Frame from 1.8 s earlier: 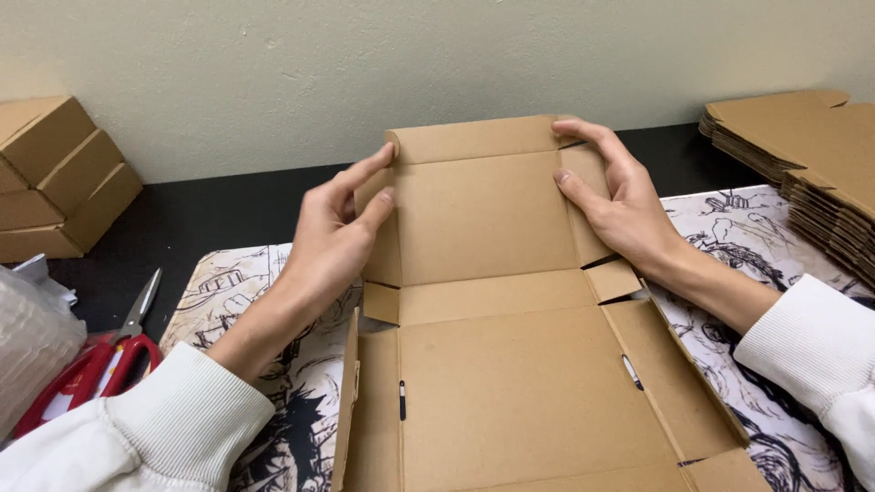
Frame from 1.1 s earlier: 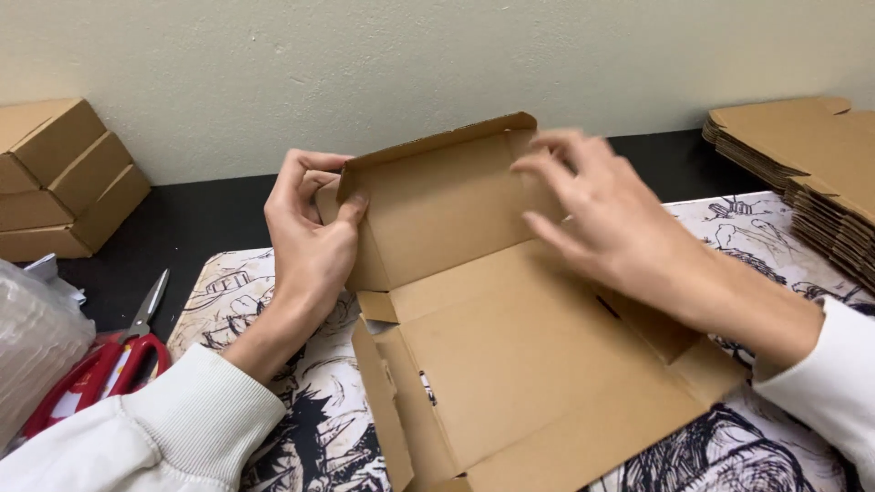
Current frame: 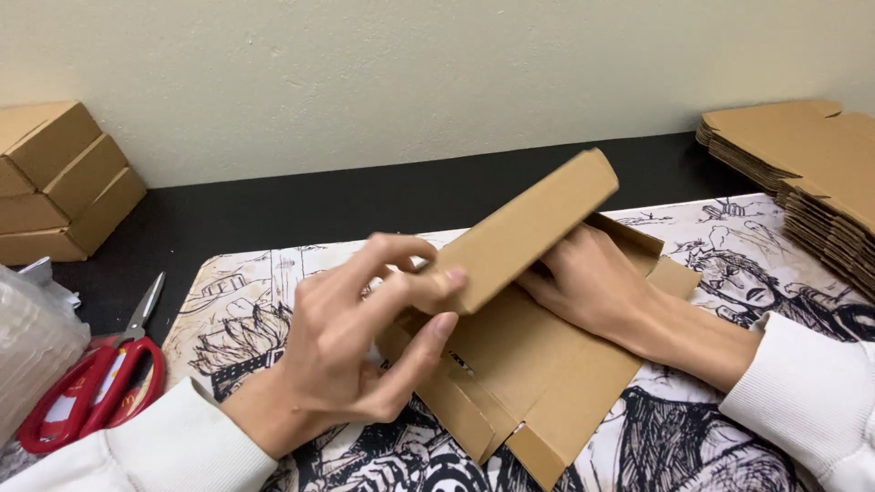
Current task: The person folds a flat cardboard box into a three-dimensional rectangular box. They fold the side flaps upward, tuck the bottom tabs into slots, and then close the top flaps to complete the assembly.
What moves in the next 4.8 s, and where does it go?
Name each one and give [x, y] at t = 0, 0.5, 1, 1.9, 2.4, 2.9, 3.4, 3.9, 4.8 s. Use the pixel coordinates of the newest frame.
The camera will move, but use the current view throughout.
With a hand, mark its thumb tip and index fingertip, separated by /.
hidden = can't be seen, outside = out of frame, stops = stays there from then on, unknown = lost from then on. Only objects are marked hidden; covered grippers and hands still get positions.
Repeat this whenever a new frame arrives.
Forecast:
brown cardboard mailer box: [520, 301] [521, 302] [493, 282] [376, 175] [498, 201] [497, 213] [498, 213] [498, 236] [435, 204]
left hand: [446, 313]/[450, 281] [407, 300]/[454, 249] [444, 270]/[408, 313] [336, 194]/[328, 192] [451, 308]/[428, 194] [459, 317]/[461, 211] [466, 334]/[471, 214] [477, 299]/[445, 223] [411, 251]/[407, 308]
right hand: [508, 264]/[518, 258] [530, 269]/[546, 262] [503, 251]/[510, 253] [554, 224]/[547, 183] [566, 236]/[533, 246] [582, 202]/[550, 189] [563, 214]/[544, 170] [573, 208]/[557, 181] [539, 247]/[540, 171]

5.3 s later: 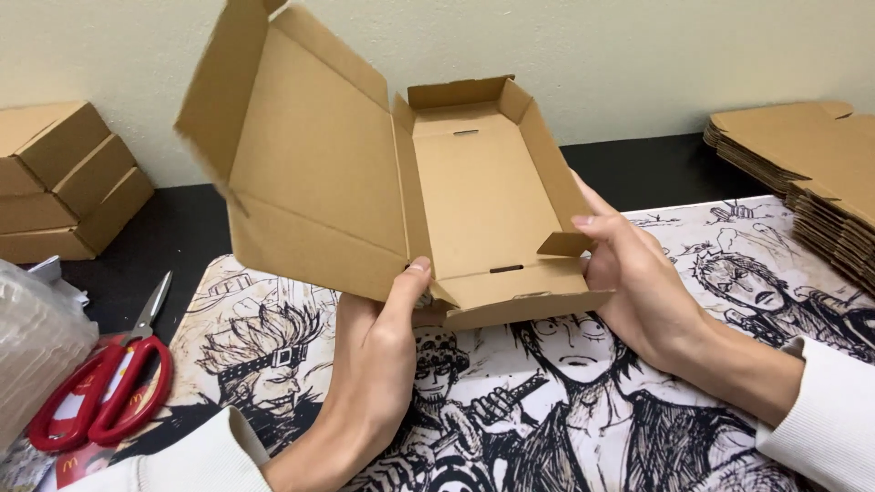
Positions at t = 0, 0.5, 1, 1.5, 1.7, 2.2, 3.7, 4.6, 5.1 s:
brown cardboard mailer box: [410, 191] [402, 180] [398, 171] [411, 165] [401, 158] [401, 149] [466, 186] [439, 180] [440, 187]
left hand: [420, 260]/[443, 262] [420, 254]/[414, 230] [413, 252]/[393, 236] [435, 254]/[446, 269] [421, 249]/[441, 259] [394, 241]/[449, 260] [443, 281]/[450, 327] [451, 284]/[463, 347] [443, 296]/[451, 334]
right hand: [579, 224]/[556, 169] [592, 210]/[552, 175] [538, 253]/[548, 167] [540, 250]/[558, 160] [546, 243]/[554, 164] [537, 254]/[520, 207] [479, 369]/[475, 305] [495, 336]/[501, 299] [485, 350]/[479, 320]

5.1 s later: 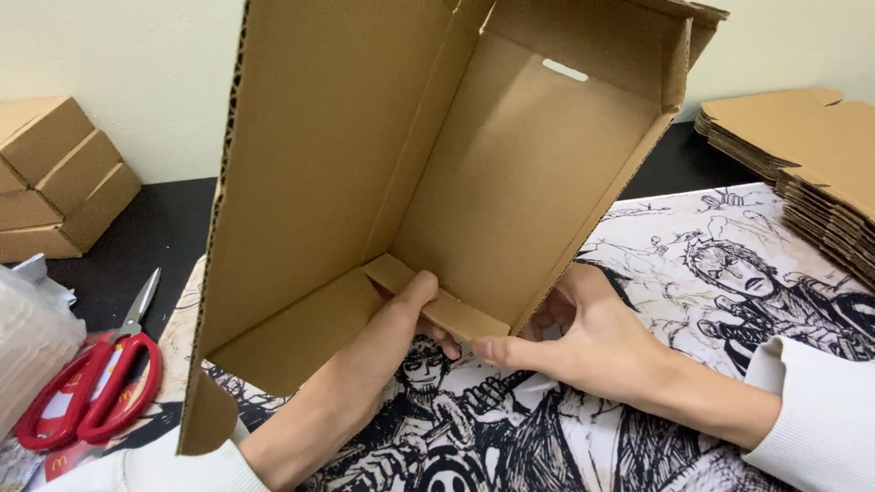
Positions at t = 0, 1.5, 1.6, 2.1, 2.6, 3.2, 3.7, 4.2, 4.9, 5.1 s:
brown cardboard mailer box: [431, 178] [406, 174] [406, 175] [516, 191] [544, 212] [491, 231] [486, 178] [513, 181] [511, 153] [505, 161]
left hand: [435, 288]/[444, 325] [449, 292]/[451, 339] [451, 285]/[456, 326] [430, 267]/[439, 258] [417, 245]/[430, 241] [357, 201]/[369, 213] [303, 177]/[375, 191] [470, 258]/[450, 245] [484, 302]/[477, 256] [474, 261]/[520, 258]
right hand: [478, 340]/[472, 310] [477, 351]/[473, 301] [480, 343]/[477, 292] [488, 323]/[480, 294] [541, 278]/[493, 260] [597, 202]/[534, 247] [577, 215]/[551, 198] [546, 221]/[530, 211] [537, 248]/[528, 212] [538, 234]/[532, 210]

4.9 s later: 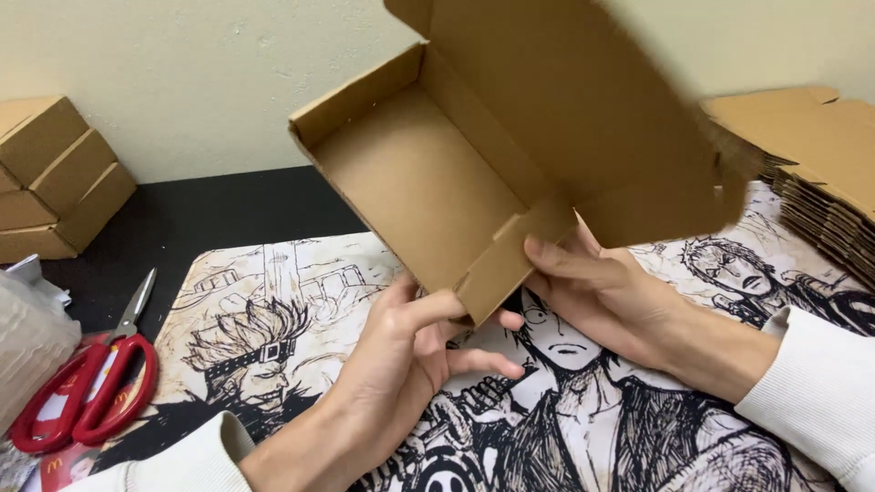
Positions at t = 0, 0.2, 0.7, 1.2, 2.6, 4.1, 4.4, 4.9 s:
brown cardboard mailer box: [506, 150] [499, 159] [564, 161] [565, 161] [451, 176] [568, 166] [568, 172] [425, 189]
left hand: [479, 301]/[473, 255] [468, 260]/[515, 256] [554, 353]/[534, 341] [526, 349]/[525, 337] [507, 324]/[502, 319] [527, 335]/[517, 329] [534, 341]/[524, 338] [505, 301]/[501, 308]
right hand: [532, 247]/[524, 210] [533, 233]/[528, 208] [517, 270]/[513, 249] [519, 273]/[520, 239] [528, 237]/[511, 193] [522, 266]/[514, 260] [523, 267]/[507, 270] [527, 245]/[514, 200]

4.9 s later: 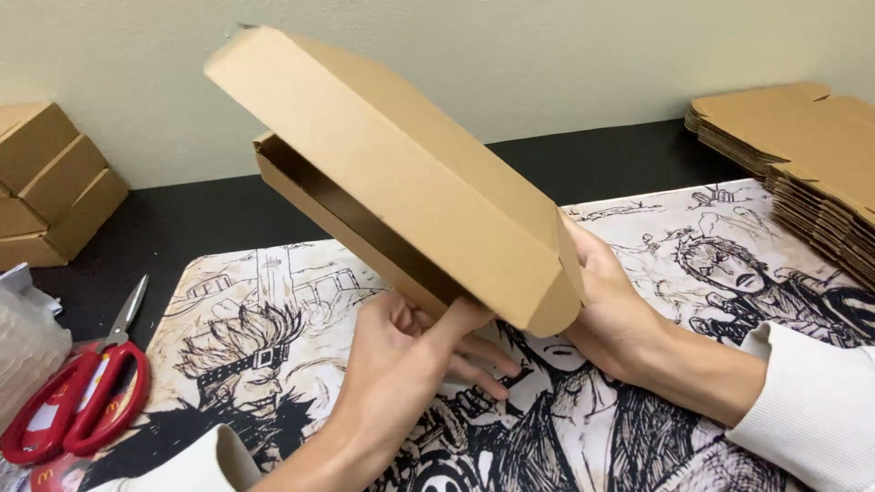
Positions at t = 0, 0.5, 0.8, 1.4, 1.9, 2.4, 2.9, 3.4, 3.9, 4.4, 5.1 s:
brown cardboard mailer box: [417, 191] [492, 186] [478, 155] [482, 173] [477, 174] [447, 196] [459, 244] [460, 248] [457, 249] [461, 254] [462, 265]
left hand: [497, 302]/[494, 310] [401, 236]/[332, 190] [413, 236]/[390, 200] [387, 240]/[398, 231] [399, 233]/[395, 212] [381, 223]/[359, 207] [394, 228]/[384, 214] [390, 229]/[346, 186] [384, 227]/[354, 178] [384, 229]/[335, 182] [386, 228]/[338, 202]
right hand: [520, 246]/[507, 201] [576, 180]/[547, 188] [573, 193]/[551, 179] [602, 162]/[556, 147] [581, 191]/[569, 155] [553, 202]/[545, 163] [549, 200]/[547, 149] [543, 208]/[550, 132] [540, 213]/[553, 131] [541, 217]/[556, 135] [539, 217]/[550, 172]

